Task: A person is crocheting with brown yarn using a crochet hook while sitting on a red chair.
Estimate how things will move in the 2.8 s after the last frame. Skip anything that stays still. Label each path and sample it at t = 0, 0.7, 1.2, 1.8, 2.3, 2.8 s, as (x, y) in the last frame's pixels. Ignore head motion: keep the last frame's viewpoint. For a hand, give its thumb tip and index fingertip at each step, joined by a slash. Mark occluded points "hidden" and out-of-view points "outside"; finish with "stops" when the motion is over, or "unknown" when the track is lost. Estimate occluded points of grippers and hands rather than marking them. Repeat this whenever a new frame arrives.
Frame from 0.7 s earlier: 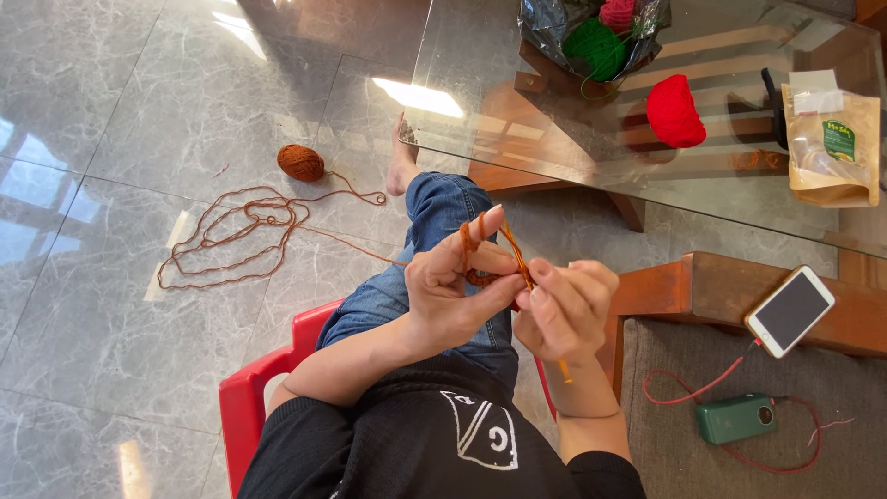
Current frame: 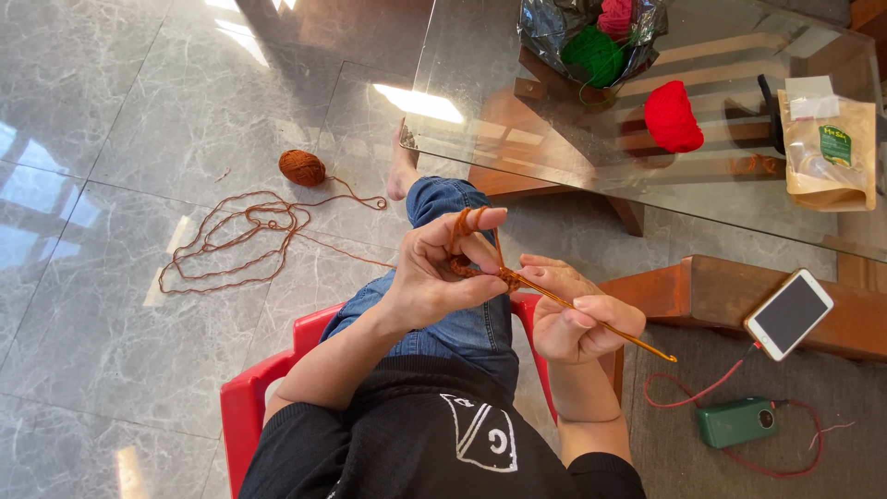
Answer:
orange crochet hook: (586, 315) (602, 292) (573, 267) (593, 287) (575, 267) (583, 288)
brown crochet piece: (496, 276) (488, 286) (512, 272) (550, 328) (530, 299) (509, 276)
left hand: (506, 293)/(501, 214) (504, 308)/(519, 261) (519, 287)/(514, 233) (492, 240)/(486, 193) (497, 319)/(491, 185) (521, 288)/(469, 173)
right hand: (584, 326)/(581, 308) (609, 296)/(600, 289) (577, 268)/(571, 265) (609, 279)/(595, 282) (583, 263)/(577, 263) (574, 279)/(577, 283)

